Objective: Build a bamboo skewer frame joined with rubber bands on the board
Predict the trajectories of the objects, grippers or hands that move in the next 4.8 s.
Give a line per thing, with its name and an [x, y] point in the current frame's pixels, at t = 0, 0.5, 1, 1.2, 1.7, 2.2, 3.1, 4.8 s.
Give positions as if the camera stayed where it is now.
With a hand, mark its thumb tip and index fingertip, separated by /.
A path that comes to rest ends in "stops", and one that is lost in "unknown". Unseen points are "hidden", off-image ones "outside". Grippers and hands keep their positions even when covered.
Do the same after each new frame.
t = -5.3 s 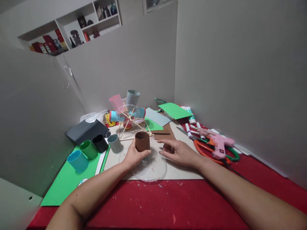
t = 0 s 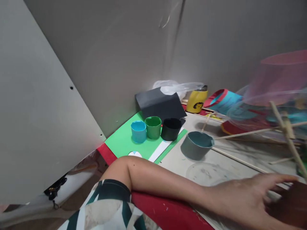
brown paper cup: [291, 208] outside outside outside outside hidden hidden hidden
left hand: outside/[303, 180] outside/[304, 173] outside/[306, 171] outside outside [273, 191]/[291, 178] [301, 212]/[305, 214] [284, 192]/[272, 195]

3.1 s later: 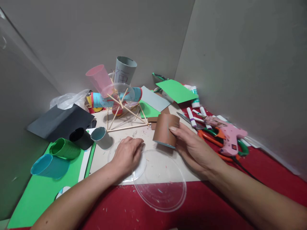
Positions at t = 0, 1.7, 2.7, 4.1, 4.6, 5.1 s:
brown paper cup: [166, 130] hidden [165, 130] [160, 128] stops
large clear plastic lid: [160, 180] [165, 158] stops
left hand: [141, 147]/[144, 145] [136, 142]/[136, 146] [147, 150]/[141, 146] [152, 118]/[150, 120] [154, 119]/[153, 118] [155, 119]/[155, 118]

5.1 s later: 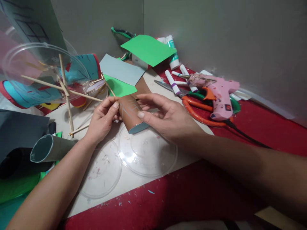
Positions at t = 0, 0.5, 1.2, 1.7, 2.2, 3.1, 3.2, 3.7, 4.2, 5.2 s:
small grey-blue paper cup: [51, 149] [51, 149] [51, 149] [51, 149] [73, 147] [111, 143] [112, 142] [114, 139] stops
left hand: [122, 104]/[122, 102] [122, 106]/[124, 104] [115, 115]/[112, 94] [53, 173]/[46, 155] unknown
right hand: [138, 113]/[133, 99] [137, 115]/[134, 103] [135, 116]/[133, 109] [136, 115]/[134, 107] stops

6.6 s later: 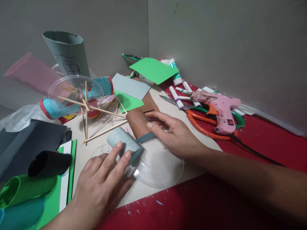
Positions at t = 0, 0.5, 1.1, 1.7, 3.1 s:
left hand: [123, 177]/[131, 155] [123, 160]/[137, 150] [127, 157]/[139, 148] [127, 159]/[140, 148] [130, 160]/[141, 145]
right hand: [148, 123]/[143, 116] [148, 123]/[143, 116] [148, 124]/[143, 116] [149, 124]/[141, 119] [143, 137]/[138, 125]

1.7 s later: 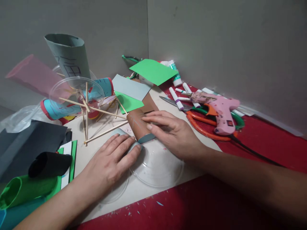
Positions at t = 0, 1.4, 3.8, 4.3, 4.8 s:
black paper cup: [49, 165] [49, 165] [133, 190] stops
left hand: [127, 160]/[140, 149] [130, 161]/[141, 146] [118, 220]/[126, 212] [121, 215]/[127, 211] [122, 213]/[129, 210]
right hand: [149, 125]/[141, 120] [143, 139]/[138, 127] [145, 136]/[139, 127] stops

